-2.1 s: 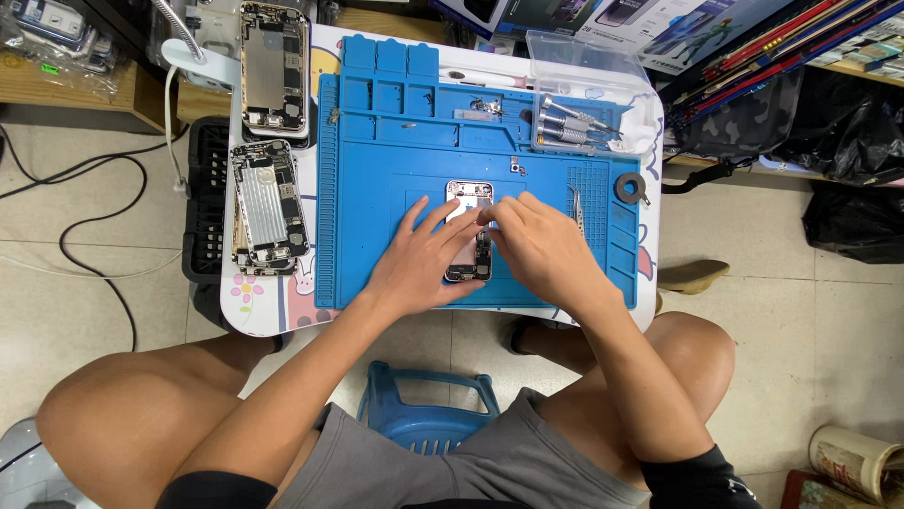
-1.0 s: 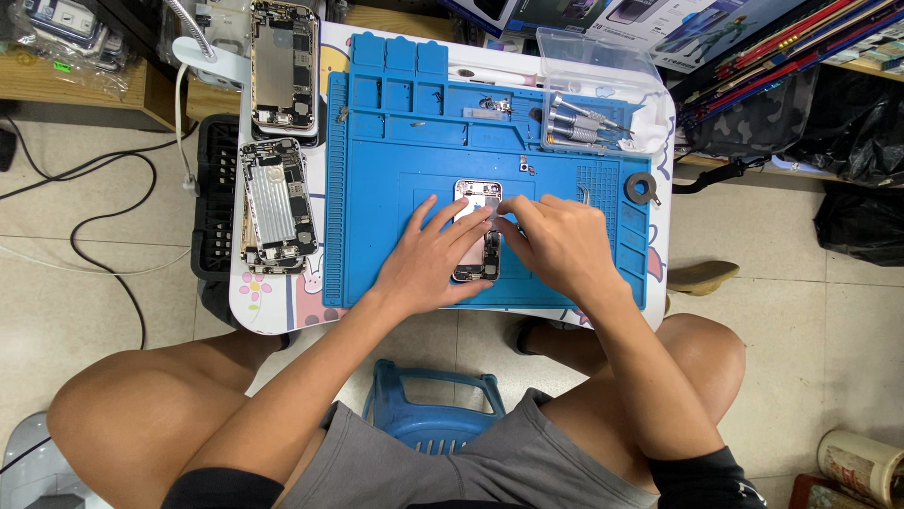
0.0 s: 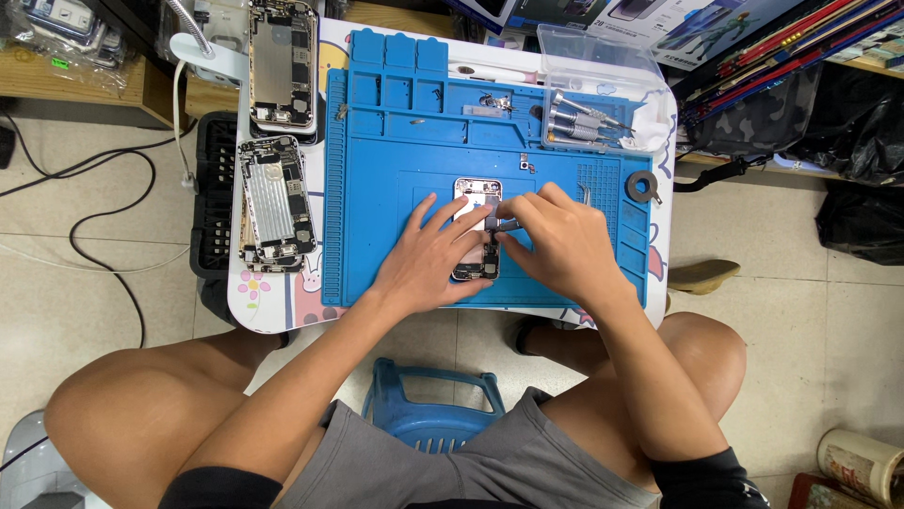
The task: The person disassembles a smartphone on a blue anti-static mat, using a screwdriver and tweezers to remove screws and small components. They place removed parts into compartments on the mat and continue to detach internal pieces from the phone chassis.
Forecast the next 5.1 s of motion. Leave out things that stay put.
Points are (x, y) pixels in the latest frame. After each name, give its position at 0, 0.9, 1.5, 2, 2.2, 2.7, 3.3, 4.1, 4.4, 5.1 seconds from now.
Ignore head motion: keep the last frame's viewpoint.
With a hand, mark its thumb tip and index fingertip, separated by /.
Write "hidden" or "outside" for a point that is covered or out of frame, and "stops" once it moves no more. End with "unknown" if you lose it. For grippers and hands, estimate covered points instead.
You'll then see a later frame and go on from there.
light blue precision screwdriver: (507, 223) (633, 189) (632, 233) stops
silver screwdriver with dark grey grip: (572, 122) (572, 122) (572, 122) (572, 122) (572, 122) (572, 122) (572, 122) (565, 115) (571, 117) (550, 202)
right hand: (506, 231)/(503, 217) (625, 188)/(626, 175) (634, 227)/(641, 227) (627, 227)/(639, 227) (634, 192)/(645, 197) (566, 156)/(576, 133) (570, 138)/(584, 124) (554, 139)/(562, 124) (555, 142)/(569, 120) (536, 204)/(564, 181)

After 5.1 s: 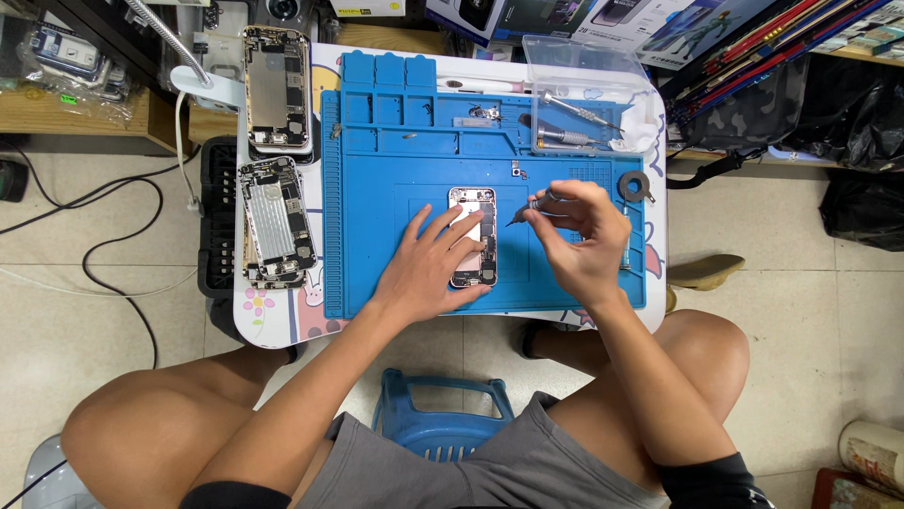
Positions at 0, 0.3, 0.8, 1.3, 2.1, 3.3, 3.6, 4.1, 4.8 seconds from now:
silver screwdriver with dark grey grip: (537, 208) (522, 217) (511, 221) (509, 227) (496, 224) (504, 227) (505, 229) (507, 229) (524, 228)
right hand: (526, 211)/(551, 187) (509, 222)/(526, 205) (505, 224)/(516, 206) (499, 231)/(514, 222) (490, 227)/(490, 210) (493, 232)/(491, 212) (497, 233)/(493, 209) (501, 237)/(493, 213) (516, 237)/(515, 208)

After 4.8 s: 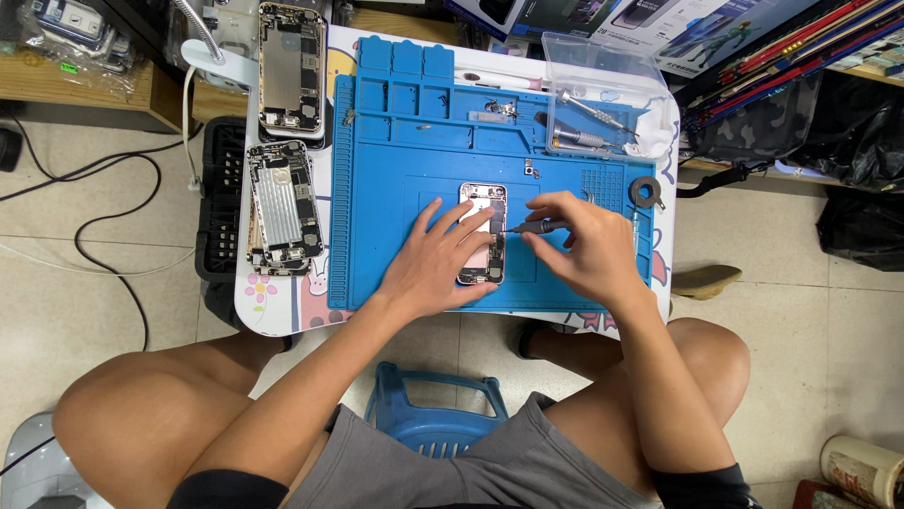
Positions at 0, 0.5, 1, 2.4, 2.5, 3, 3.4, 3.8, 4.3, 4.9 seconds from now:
silver screwdriver with dark grey grip: (538, 226) (582, 225) (592, 232) (622, 226) (627, 223) (625, 222) (617, 220) stops
left hand: (495, 286)/(490, 244) (510, 298)/(506, 227) (544, 293)/(536, 236) (544, 289)/(544, 232) (544, 288)/(544, 232) (542, 289)/(543, 238) (539, 292)/(544, 230) stops
right hand: (529, 235)/(530, 206) (565, 222)/(581, 214) (578, 226)/(594, 220) (608, 215)/(624, 216) (611, 212)/(628, 214) (613, 208)/(630, 208) (605, 206)/(621, 207) stops

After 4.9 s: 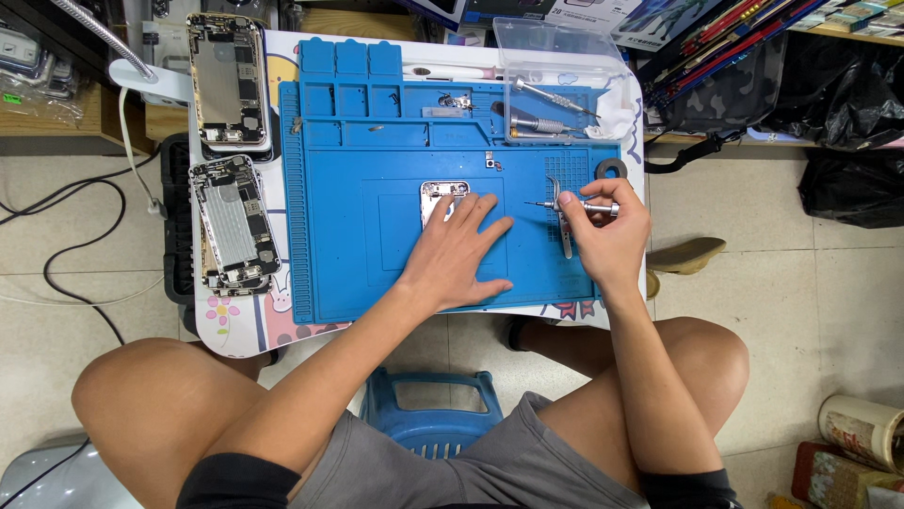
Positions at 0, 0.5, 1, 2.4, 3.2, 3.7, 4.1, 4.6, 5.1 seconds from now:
silver screwdriver with dark grey grip: (576, 206) (578, 199) (534, 214) (492, 239) (495, 235) (496, 233) (496, 236) (495, 245) (496, 245)
left hand: (508, 286)/(508, 224) (505, 291)/(506, 221) (473, 289)/(464, 234) (469, 290)/(454, 236) stops
right hand: (565, 192)/(581, 191) (578, 189)/(587, 185) (537, 198)/(536, 207) (473, 238)/(480, 239) (477, 229)/(484, 233) (476, 229)/(484, 233) (476, 232)/(484, 236) (478, 239)/(483, 228) (476, 240)/(486, 226)

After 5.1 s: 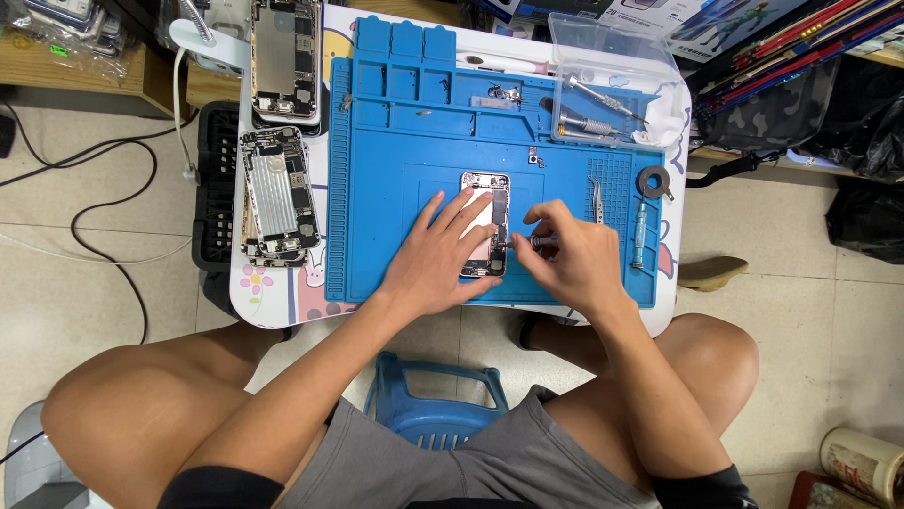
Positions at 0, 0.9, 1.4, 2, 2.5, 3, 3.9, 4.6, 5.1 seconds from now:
silver screwdriver with dark grey grip: (537, 242) (536, 244) (527, 236) (529, 235) (527, 239) (532, 238) (596, 237) stops
left hand: (500, 281)/(492, 231) (499, 281)/(489, 243) (501, 280)/(488, 243) (500, 281)/(486, 244) (499, 281)/(486, 243) (499, 281)/(487, 242) (522, 286)/(520, 238) (537, 284)/(542, 240) (538, 284)/(546, 242)
right hand: (516, 234)/(529, 222) (515, 237)/(526, 222) (508, 223)/(520, 211) (513, 238)/(518, 213) (512, 241)/(513, 216) (516, 246)/(524, 218) (585, 226)/(599, 226) stops

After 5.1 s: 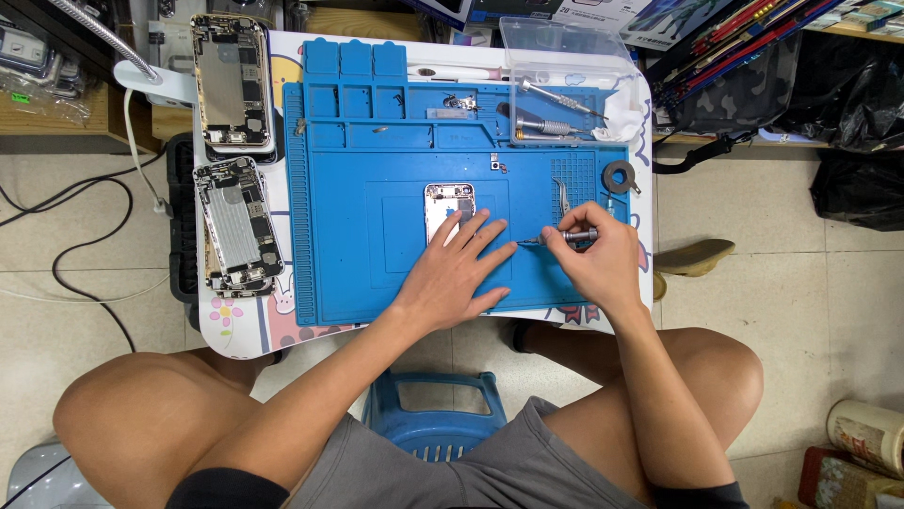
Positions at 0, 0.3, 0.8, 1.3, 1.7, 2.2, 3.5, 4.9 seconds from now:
silver screwdriver with dark grey grip: (564, 238) (582, 222) (604, 176) (632, 133) (621, 114) (559, 122) (545, 117) (553, 114)
left hand: (509, 291)/(514, 247) (510, 291)/(515, 249) (509, 290)/(517, 253) (510, 291)/(515, 242) (509, 291)/(516, 245) (508, 291)/(516, 244) (508, 292)/(513, 246) (453, 235)/(441, 201)
right hand: (549, 229)/(560, 229) (568, 207)/(578, 212) (596, 176)/(602, 163) (617, 131)/(632, 120) (621, 102)/(614, 92) (576, 129)/(563, 86) (559, 134)/(549, 112) (562, 209)/(571, 211)

